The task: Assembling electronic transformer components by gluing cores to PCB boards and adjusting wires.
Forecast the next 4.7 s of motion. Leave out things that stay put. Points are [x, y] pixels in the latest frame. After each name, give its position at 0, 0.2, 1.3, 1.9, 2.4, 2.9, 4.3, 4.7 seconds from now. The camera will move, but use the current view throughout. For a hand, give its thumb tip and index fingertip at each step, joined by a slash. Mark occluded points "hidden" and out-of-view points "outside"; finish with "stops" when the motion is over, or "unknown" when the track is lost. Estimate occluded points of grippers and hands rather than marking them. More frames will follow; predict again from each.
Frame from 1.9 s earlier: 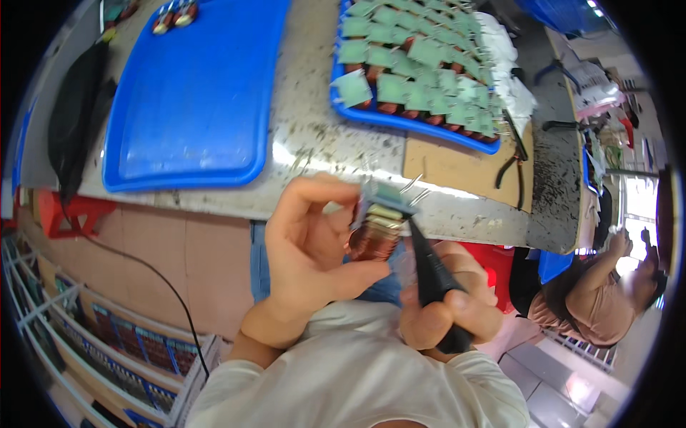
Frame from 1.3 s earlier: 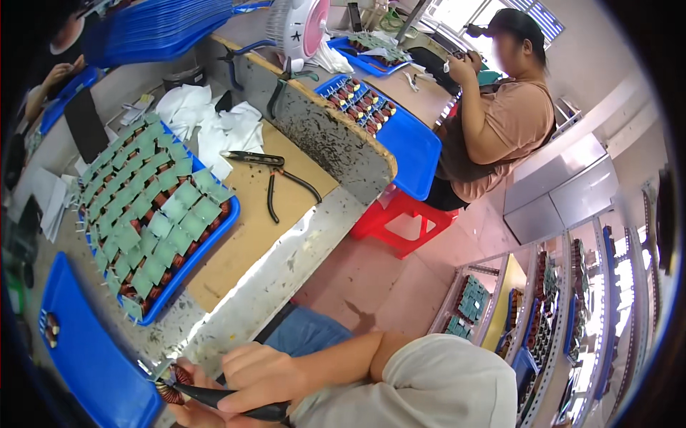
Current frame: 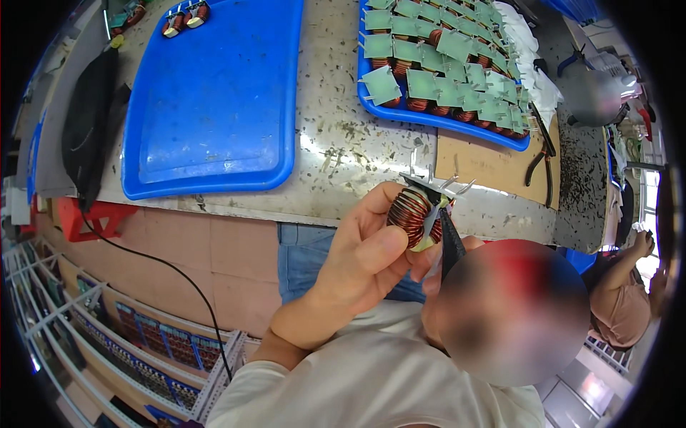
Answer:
copper toroidal coil with green base board: [419, 213] [425, 219] [425, 224] [431, 232] [432, 232] [424, 232] [430, 233] [431, 231]
black cone-shaped glue bag: [451, 246] [453, 247] [460, 294] [471, 298] [469, 301] [469, 302] [485, 294] [485, 291]
left hand: [388, 231]/[425, 195] [402, 241]/[424, 193] [397, 249]/[423, 198] [404, 250]/[433, 213] [402, 252]/[432, 212] [398, 262]/[425, 201] [386, 258]/[438, 217] [376, 243]/[440, 219]
right hand: [418, 304]/[472, 292] [421, 305]/[474, 295] [422, 316]/[474, 309] [432, 321]/[484, 315] [432, 324]/[485, 319] [436, 320]/[483, 319] [444, 320]/[490, 316] [449, 317]/[496, 306]

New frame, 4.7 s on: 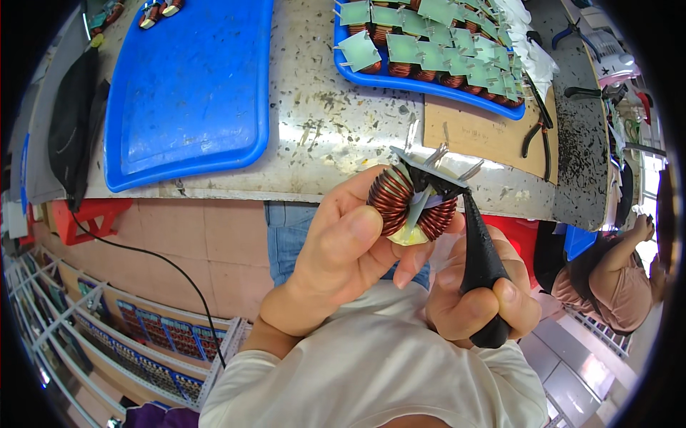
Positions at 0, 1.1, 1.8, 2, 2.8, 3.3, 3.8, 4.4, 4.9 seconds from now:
copper toroidal coil with green base board: [415, 199] [425, 185] [409, 194] [410, 195] [418, 199] [415, 199] [418, 202] [428, 211] [422, 206]
black cone-shaped glue bag: [482, 269] [511, 276] [469, 270] [471, 269] [474, 269] [477, 264] [475, 263] [479, 271] [472, 271]
left hand: [347, 212]/[427, 187] [410, 224]/[404, 146] [417, 225]/[367, 179] [417, 226]/[369, 183] [434, 250]/[389, 166] [433, 255]/[381, 164] [429, 264]/[382, 172] [438, 260]/[398, 175] [421, 247]/[402, 173]
right hand: [441, 298]/[495, 286] [495, 332]/[527, 287] [426, 309]/[490, 293] [426, 308]/[490, 292] [438, 301]/[495, 290] [448, 290]/[503, 283] [449, 287]/[502, 279] [447, 301]/[500, 290] [445, 299]/[498, 291]

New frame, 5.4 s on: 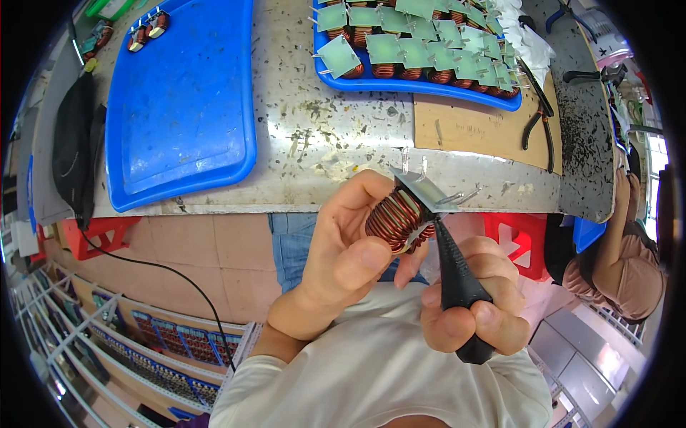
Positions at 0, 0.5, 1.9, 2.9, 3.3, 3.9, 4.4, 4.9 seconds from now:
copper toroidal coil with green base board: [406, 213] [405, 211] [389, 210] [403, 220] [387, 193] [401, 194] [399, 202] [384, 194]
black cone-shaped glue bag: [460, 287] [465, 284] [463, 279] [520, 264] [502, 280] [445, 279] [444, 282] [425, 296]
left hand: [376, 248]/[401, 201] [369, 250]/[398, 199] [290, 221]/[422, 187] [393, 244]/[386, 184] [400, 221]/[357, 159] [351, 218]/[425, 183] [356, 234]/[418, 180] [343, 221]/[406, 162]
right hand: [429, 318]/[484, 310] [436, 310]/[494, 306] [446, 311]/[502, 296] [545, 299]/[547, 267] [496, 336]/[526, 296] [416, 309]/[471, 299] [422, 301]/[468, 297] [406, 327]/[450, 313]

